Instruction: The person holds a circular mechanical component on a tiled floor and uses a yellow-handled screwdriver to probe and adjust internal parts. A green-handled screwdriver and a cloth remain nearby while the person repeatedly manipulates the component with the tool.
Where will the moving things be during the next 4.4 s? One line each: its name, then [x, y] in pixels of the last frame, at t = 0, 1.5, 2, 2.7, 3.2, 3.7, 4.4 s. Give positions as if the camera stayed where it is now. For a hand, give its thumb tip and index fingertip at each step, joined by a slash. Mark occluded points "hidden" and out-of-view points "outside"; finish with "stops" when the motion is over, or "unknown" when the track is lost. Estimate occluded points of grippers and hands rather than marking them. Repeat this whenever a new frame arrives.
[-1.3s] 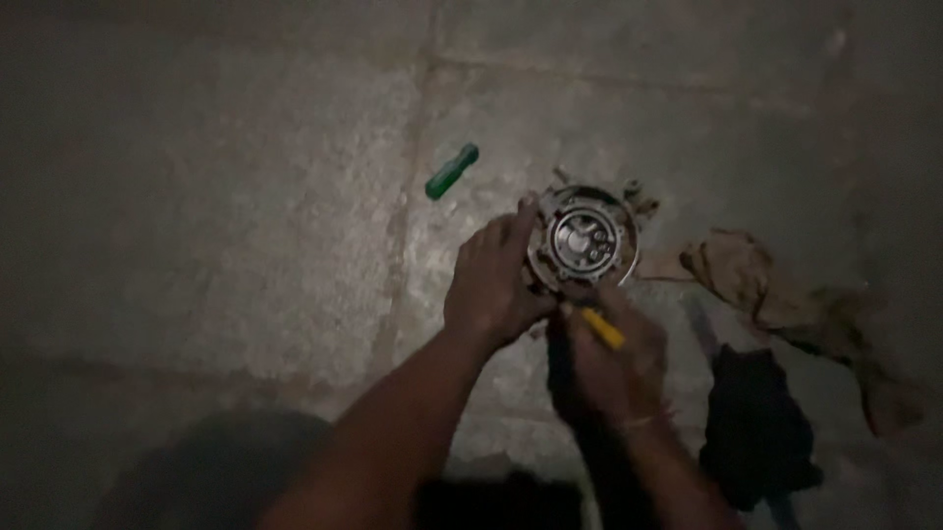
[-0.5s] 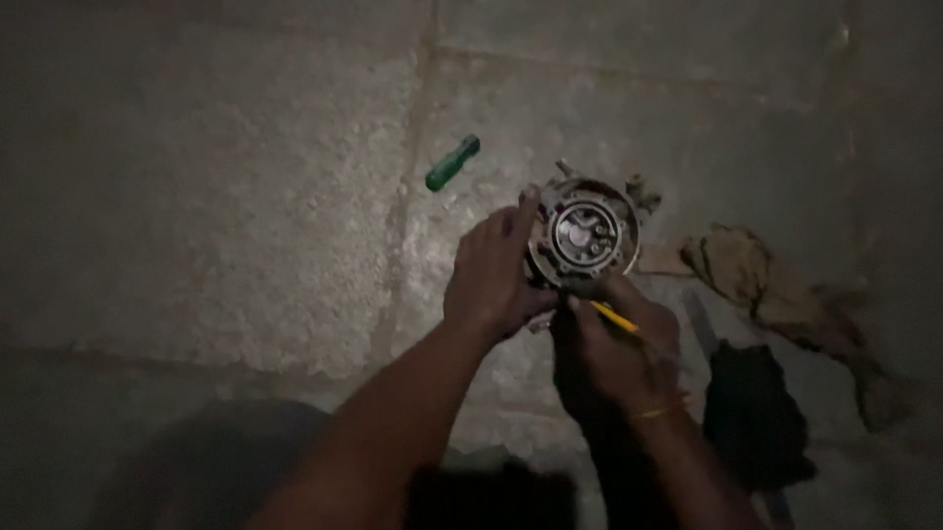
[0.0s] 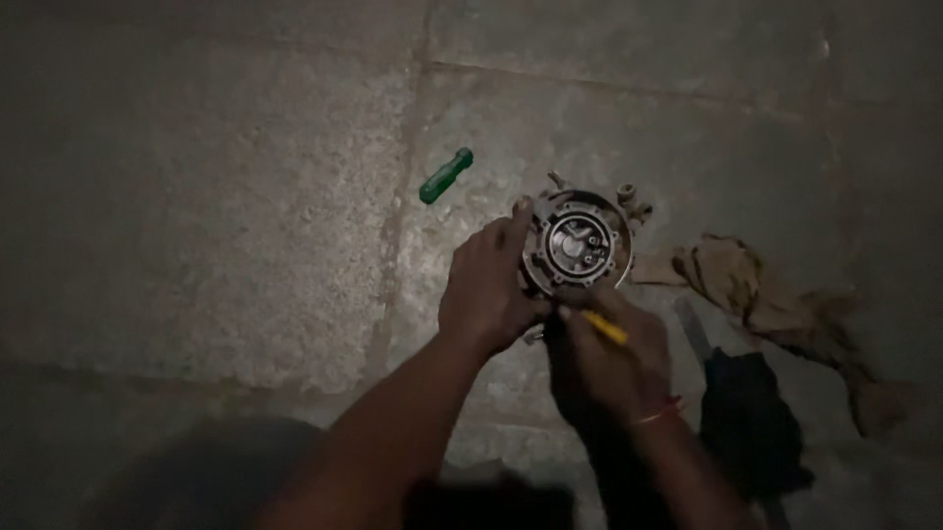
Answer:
yellow-handled screwdriver: [607, 327] [611, 333] [610, 323] [593, 358] [577, 354] [617, 321] [715, 276]
right hand: [567, 305]/[565, 290] [573, 311]/[576, 296] [569, 303]/[573, 292] [559, 325]/[558, 306] [559, 317]/[561, 302] [573, 304]/[586, 293] [665, 265]/[663, 261]

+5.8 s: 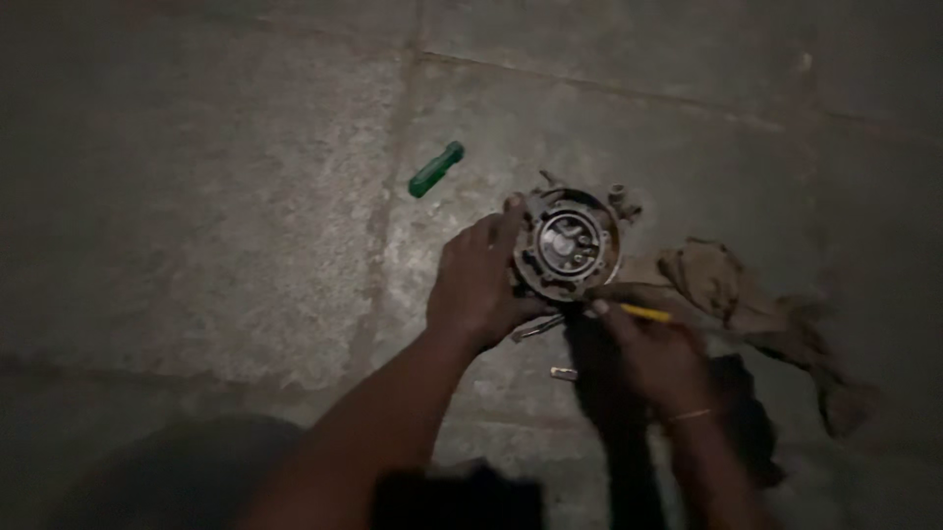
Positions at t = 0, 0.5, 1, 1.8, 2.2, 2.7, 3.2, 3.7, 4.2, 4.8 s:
yellow-handled screwdriver: [645, 312] [620, 354] [622, 357] [604, 355] [634, 317] [635, 313] [634, 313] [638, 312] [650, 301] [644, 304]
right hand: [592, 308]/[587, 295] [583, 324]/[577, 301] [587, 324]/[584, 307] [569, 316]/[568, 298] [586, 311]/[586, 310] [583, 312]/[584, 300] [580, 312]/[584, 296] [584, 300]/[581, 296] [598, 296]/[594, 294] [599, 294]/[593, 288]

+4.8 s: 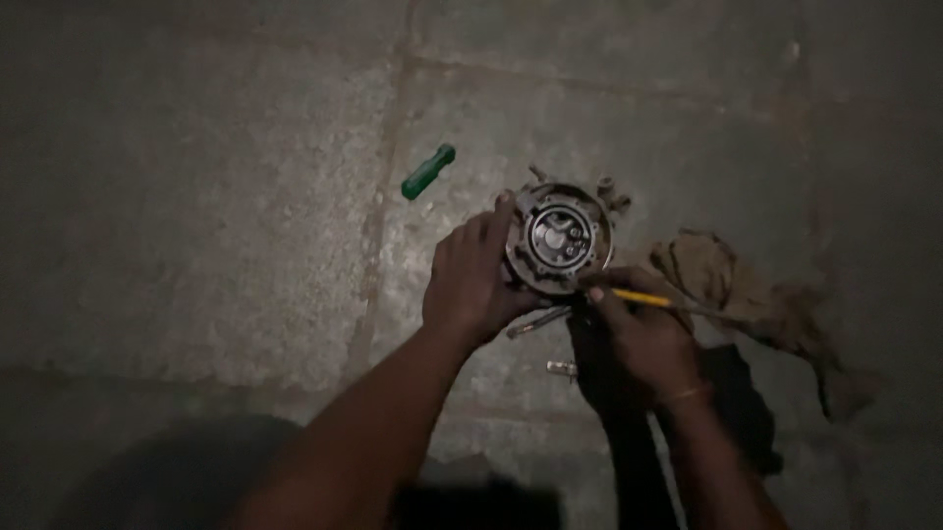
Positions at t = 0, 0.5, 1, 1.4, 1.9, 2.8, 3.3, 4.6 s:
yellow-handled screwdriver: [641, 297] [636, 309] [638, 296] [628, 282] [628, 272] [632, 295] [625, 296] [618, 294]
right hand: [596, 289]/[590, 284] [587, 311]/[584, 298] [584, 294]/[583, 284] [580, 294]/[578, 287] [579, 286]/[579, 275] [571, 305]/[570, 288] [578, 292]/[572, 282] [570, 293]/[570, 287]

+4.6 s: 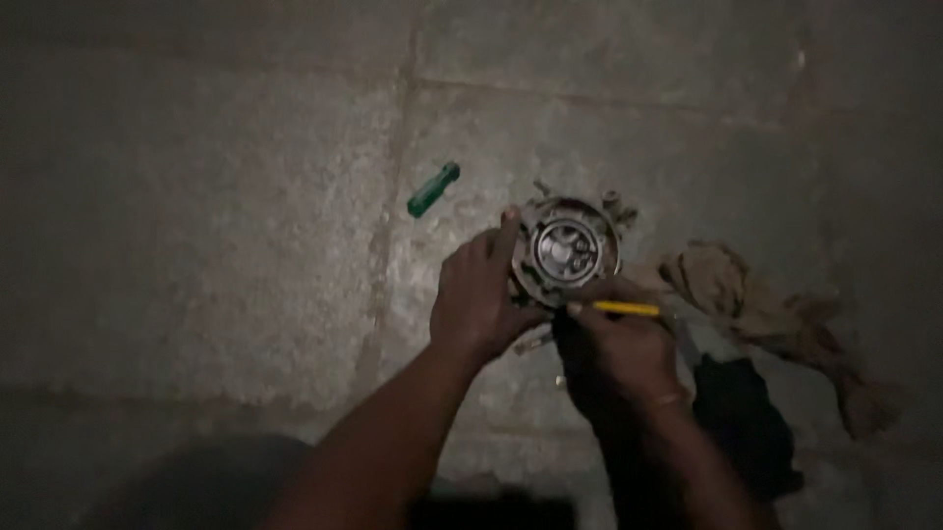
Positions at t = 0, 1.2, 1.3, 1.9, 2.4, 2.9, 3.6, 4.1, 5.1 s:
yellow-handled screwdriver: [628, 308] [622, 306] [624, 304] [634, 302] [607, 325] [627, 315] [638, 306] [634, 302] [759, 304]
right hand: [578, 307]/[579, 301] [564, 305]/[565, 296] [564, 302]/[566, 294] [577, 296]/[580, 290] [561, 306]/[556, 296] [574, 306]/[575, 298] [580, 296]/[587, 291] [574, 298]/[577, 299] [693, 296]/[682, 293]

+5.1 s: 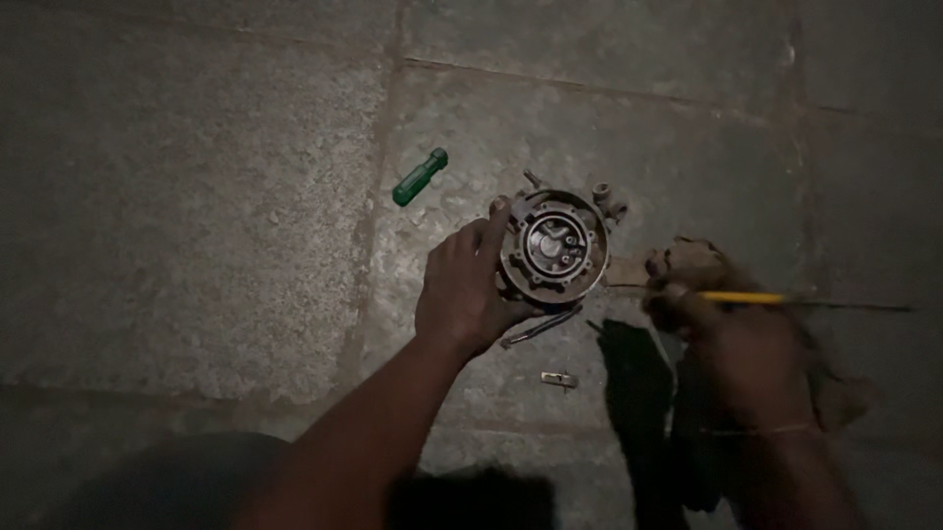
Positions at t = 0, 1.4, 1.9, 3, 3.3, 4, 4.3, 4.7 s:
yellow-handled screwdriver: [741, 297] [652, 295] [633, 295] [596, 314] [604, 294] [622, 301] [591, 323] [591, 312]
left hand: [541, 313]/[502, 202] [500, 243]/[497, 208] [529, 323]/[481, 202] [534, 318]/[505, 224] [538, 318]/[503, 208] [544, 319]/[504, 203] [541, 314]/[508, 206] [538, 310]/[495, 197]
right hand: [677, 288]/[666, 284] [604, 307]/[620, 335] [587, 305]/[596, 298] [559, 313]/[563, 297] [557, 292]/[559, 289] [573, 297]/[570, 295] [554, 307]/[556, 296] [552, 301]/[552, 289]

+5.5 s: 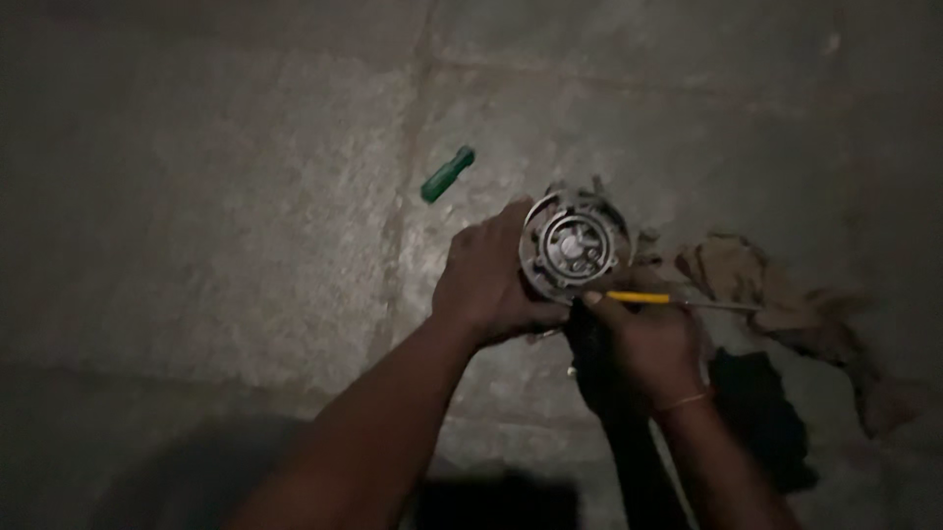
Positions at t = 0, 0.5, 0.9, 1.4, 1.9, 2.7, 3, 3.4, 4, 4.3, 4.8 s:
yellow-handled screwdriver: [639, 297] [641, 301] [634, 302] [629, 327] [613, 344] [626, 320] [621, 324] [613, 325] [629, 307] [590, 344] [585, 343]
left hand: [562, 315]/[540, 213] [569, 318]/[527, 200] [565, 319]/[524, 194] [574, 318]/[542, 205] [570, 315]/[537, 196] stops
right hand: [592, 302]/[595, 294] [586, 296]/[588, 292] [583, 299]/[582, 296] [578, 315]/[583, 312] [579, 326]/[584, 311] [580, 300]/[584, 296] [575, 309]/[574, 301] [566, 304]/[566, 299] [579, 296]/[582, 300] [563, 312]/[570, 300] [561, 314]/[575, 304]

